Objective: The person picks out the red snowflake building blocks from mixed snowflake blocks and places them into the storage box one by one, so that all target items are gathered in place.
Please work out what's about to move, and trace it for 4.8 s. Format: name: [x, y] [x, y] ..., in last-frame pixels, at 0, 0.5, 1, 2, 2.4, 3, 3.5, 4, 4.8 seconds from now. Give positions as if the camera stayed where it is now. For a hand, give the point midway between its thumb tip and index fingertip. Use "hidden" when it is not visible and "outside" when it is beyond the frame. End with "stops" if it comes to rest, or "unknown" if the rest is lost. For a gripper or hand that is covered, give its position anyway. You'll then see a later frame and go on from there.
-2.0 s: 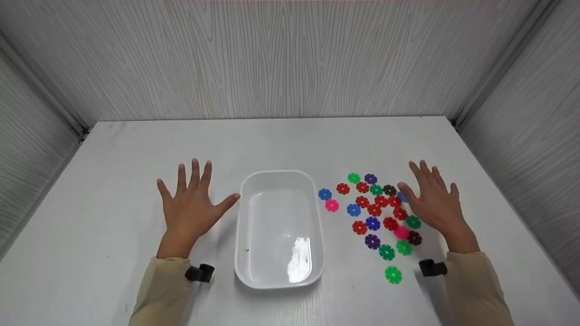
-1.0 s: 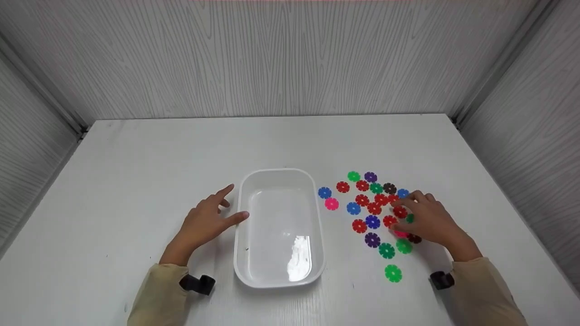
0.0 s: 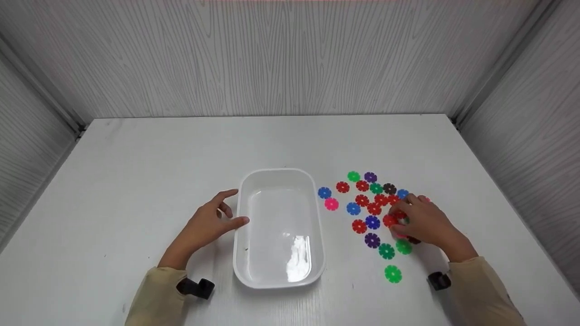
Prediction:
red snowflake block: [390, 221] [389, 221] [379, 215] [310, 216] [300, 219] [293, 222] [289, 239] stops
right hand: [388, 220] [387, 222] [378, 216] [309, 216] [299, 218] [291, 219] [320, 198] [345, 207] [355, 225]

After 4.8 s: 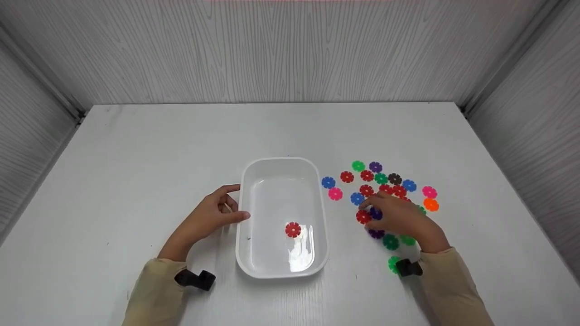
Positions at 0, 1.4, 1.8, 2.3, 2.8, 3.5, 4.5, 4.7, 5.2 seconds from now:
red snowflake block: [363, 216] [363, 217] [361, 210] [341, 209] [317, 224] [298, 243] stops
right hand: [359, 216] [358, 218] [353, 211] [337, 209] [314, 225] [304, 234] [367, 186] [373, 188] [377, 195]

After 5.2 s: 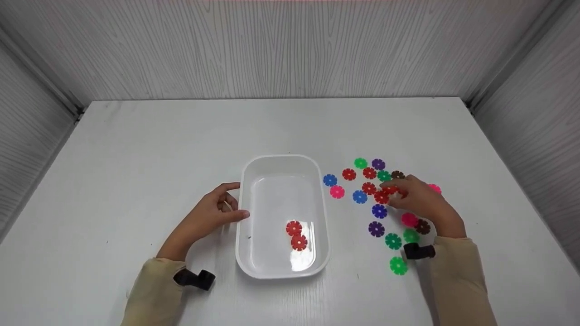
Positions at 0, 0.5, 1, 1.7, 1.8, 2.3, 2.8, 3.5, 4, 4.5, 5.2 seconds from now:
red snowflake block: [382, 197] [382, 197] [381, 196] [369, 190] [361, 194] [334, 201] [318, 209] [304, 215] stops
right hand: [380, 192] [377, 195] [376, 197] [366, 192] [359, 194] [332, 202] [316, 210] [339, 187] [364, 179] [368, 184] [367, 188]

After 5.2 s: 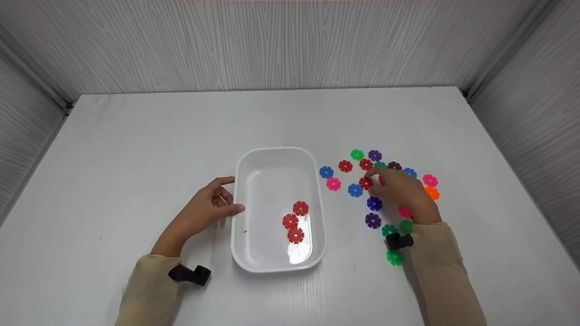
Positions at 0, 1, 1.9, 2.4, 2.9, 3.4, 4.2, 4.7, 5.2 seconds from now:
red snowflake block: [365, 183] [368, 184] [368, 187] [369, 186] [368, 184] [345, 185] [298, 225] [287, 245] [286, 247]
right hand: [364, 180] [366, 182] [365, 186] [365, 185] [364, 183] [344, 186] [298, 221] [290, 228] [332, 185]

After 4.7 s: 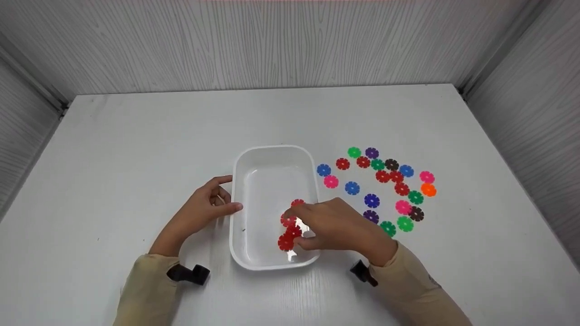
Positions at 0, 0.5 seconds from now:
right hand: [288, 226] [330, 183]

